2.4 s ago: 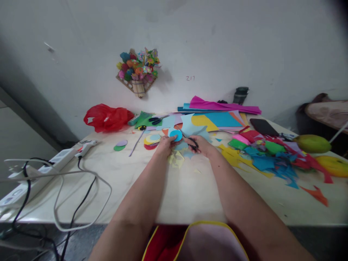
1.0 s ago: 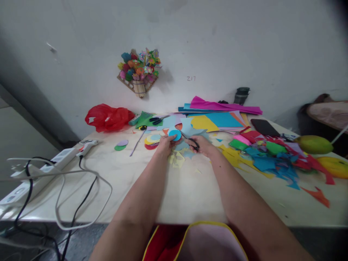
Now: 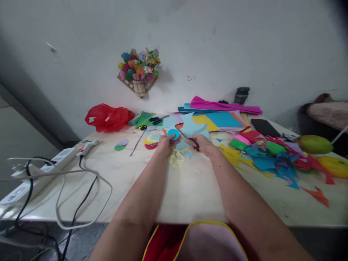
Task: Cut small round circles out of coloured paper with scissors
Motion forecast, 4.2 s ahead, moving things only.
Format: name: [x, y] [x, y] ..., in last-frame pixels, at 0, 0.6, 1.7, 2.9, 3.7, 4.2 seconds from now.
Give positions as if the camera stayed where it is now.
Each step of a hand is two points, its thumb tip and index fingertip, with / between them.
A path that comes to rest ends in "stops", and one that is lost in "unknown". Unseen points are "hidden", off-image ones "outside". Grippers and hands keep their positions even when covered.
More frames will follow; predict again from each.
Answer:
black-handled scissors: [191, 142] [194, 136] [193, 134] [192, 142] stops
bright blue paper circle: [173, 135] [178, 136] [183, 138] [176, 135] stops
pale blue paper sheet: [193, 131] [187, 151] stops
left hand: [177, 134]/[176, 133] [182, 136]/[180, 137] [187, 138]/[184, 138] [180, 134]/[177, 133] stops
right hand: [182, 143]/[189, 144] [184, 136]/[190, 135] [185, 135]/[190, 132] [183, 141]/[189, 144] stops

